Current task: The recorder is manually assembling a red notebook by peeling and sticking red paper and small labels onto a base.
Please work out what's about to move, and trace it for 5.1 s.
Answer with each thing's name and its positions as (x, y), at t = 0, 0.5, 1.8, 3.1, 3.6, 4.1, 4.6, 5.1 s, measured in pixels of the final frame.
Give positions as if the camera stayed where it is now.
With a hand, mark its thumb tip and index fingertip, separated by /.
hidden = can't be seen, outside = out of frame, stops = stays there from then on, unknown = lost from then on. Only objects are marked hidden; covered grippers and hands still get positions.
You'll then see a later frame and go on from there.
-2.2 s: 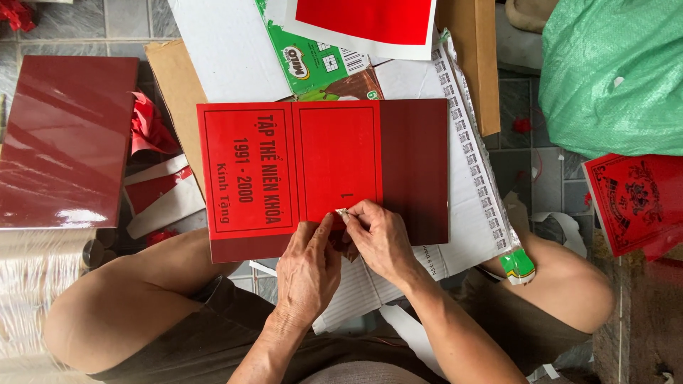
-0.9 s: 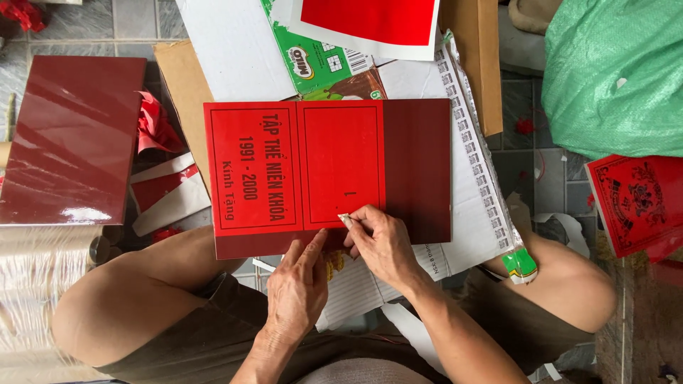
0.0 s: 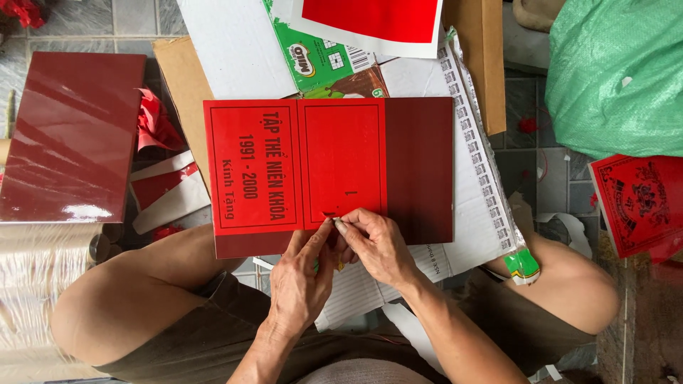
small blade with taped handle: (340, 225) (343, 246) (315, 153) (339, 222) (330, 208) (330, 207) (328, 218) (350, 218)
left hand: (329, 252)/(327, 218) (313, 259)/(313, 253) (257, 265)/(257, 254) (291, 281)/(296, 257) (312, 253)/(310, 222) (317, 246)/(312, 210) (313, 240)/(315, 221) (308, 247)/(310, 238)
right hand: (341, 223)/(338, 230) (347, 252)/(343, 255) (319, 155)/(317, 144) (345, 224)/(342, 225) (329, 207)/(333, 214) (331, 207)/(334, 214) (335, 219)/(330, 229) (349, 221)/(346, 227)

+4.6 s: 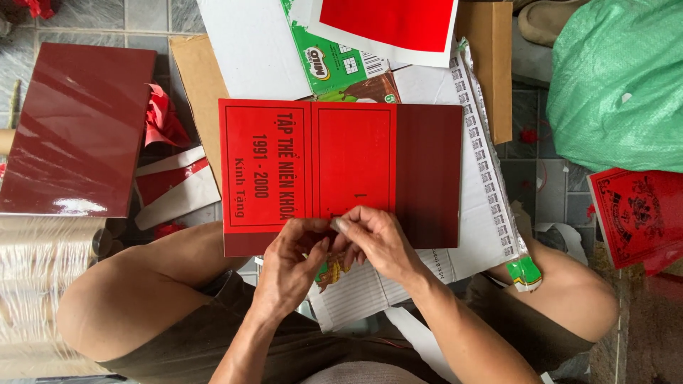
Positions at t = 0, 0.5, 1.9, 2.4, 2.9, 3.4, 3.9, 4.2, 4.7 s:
small blade with taped handle: (336, 224) (357, 224) (337, 216) (361, 208) (359, 212) (344, 208) stops
left hand: (321, 245)/(324, 226) (316, 252)/(318, 243) (324, 233)/(325, 209) (349, 218)/(335, 207) (342, 214)/(332, 206) (331, 216)/(326, 211) (333, 217)/(325, 211) (330, 216)/(324, 211) (304, 235)/(298, 227)
right hand: (344, 226)/(338, 235) (357, 228)/(354, 233) (341, 213)/(339, 217) (363, 208)/(363, 212) (358, 209)/(359, 213) (348, 208)/(350, 213) stops

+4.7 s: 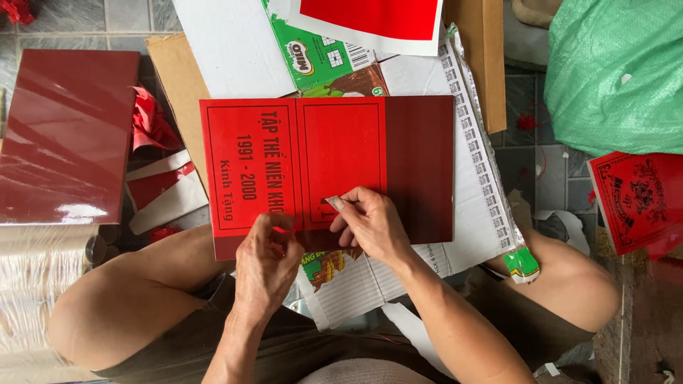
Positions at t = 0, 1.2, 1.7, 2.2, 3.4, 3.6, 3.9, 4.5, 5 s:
small blade with taped handle: (335, 203) (333, 203) (341, 201) (355, 207) (333, 206) stops
left hand: (292, 234)/(286, 226) (312, 238)/(317, 203) (314, 233)/(317, 205) (293, 245)/(303, 209) (309, 278)/(313, 242) stops
right hand: (339, 201)/(337, 208) (335, 202)/(336, 208) (344, 197)/(343, 207) (355, 207)/(356, 204) (334, 206)/(341, 208) stops

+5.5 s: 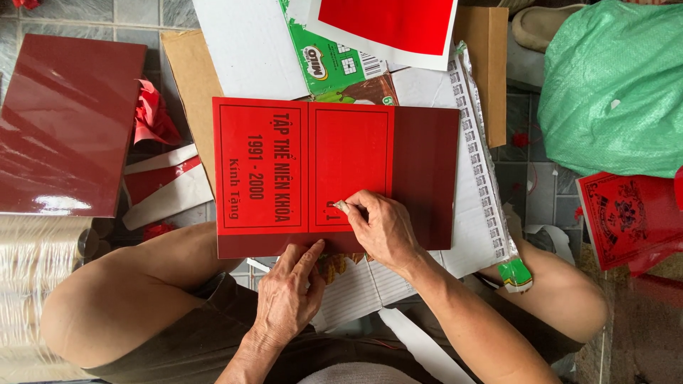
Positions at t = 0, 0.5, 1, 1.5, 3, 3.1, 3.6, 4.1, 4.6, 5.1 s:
small blade with taped handle: (341, 207) (351, 209) (362, 211) (372, 213) (350, 220) stops
left hand: (313, 275)/(319, 240) (314, 275)/(320, 239) (313, 277)/(320, 242) (314, 275)/(318, 243) (323, 255)/(323, 236) (327, 254)/(328, 230) (336, 246)/(337, 211) (335, 241)/(338, 207) (322, 244)/(319, 218) (334, 244)/(334, 212)
right hand: (344, 206)/(349, 208) (347, 224)/(351, 220) (344, 235)/(345, 232) (373, 216)/(373, 215) (353, 223)/(353, 225) (353, 219)/(353, 222) stops

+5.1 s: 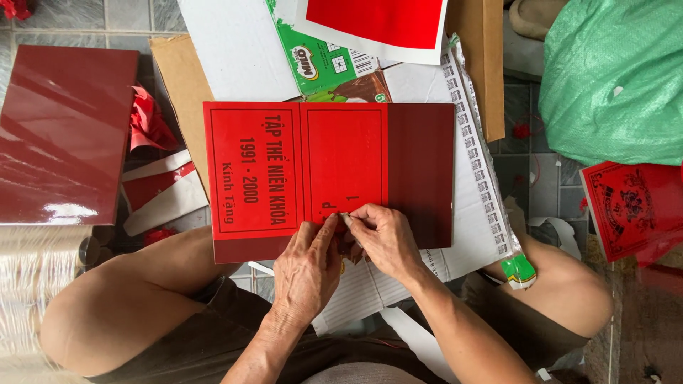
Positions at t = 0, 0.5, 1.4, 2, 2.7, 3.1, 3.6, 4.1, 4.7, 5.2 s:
left hand: (331, 248)/(331, 215) (324, 241)/(324, 212) (329, 245)/(328, 214) (332, 239)/(335, 211) (329, 241)/(327, 220) (335, 233)/(329, 222) (336, 227)/(327, 217) stops

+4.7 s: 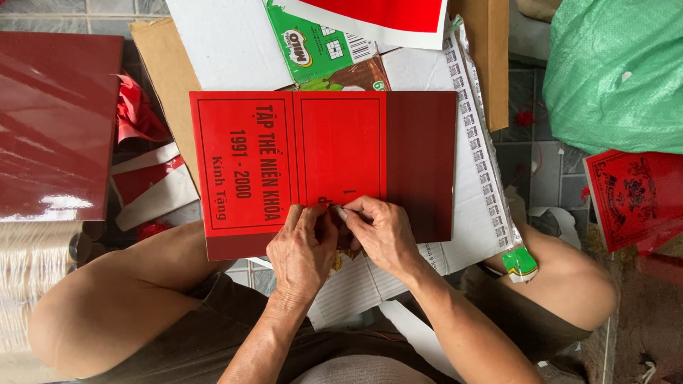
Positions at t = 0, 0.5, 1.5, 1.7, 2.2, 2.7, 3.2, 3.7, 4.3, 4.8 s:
small blade with taped handle: (340, 212) (339, 211) (338, 212) (338, 212) (336, 212) (335, 212) (335, 223) stops
left hand: (328, 220)/(322, 213) (327, 220)/(321, 213) (325, 220)/(318, 215) (325, 219)/(319, 216) (310, 218)/(307, 216) (322, 240)/(308, 216) (321, 237)/(316, 217) (321, 240)/(315, 228) (322, 237)/(317, 224) (323, 238)/(319, 224)
right hand: (344, 212)/(343, 214) (342, 211)/(343, 213) (340, 212)/(343, 215) (341, 212)/(342, 216) (339, 211)/(340, 216) (341, 211)/(340, 215) (340, 222)/(340, 224) (341, 227)/(341, 228) (347, 223)/(344, 223) (344, 223)/(343, 222)

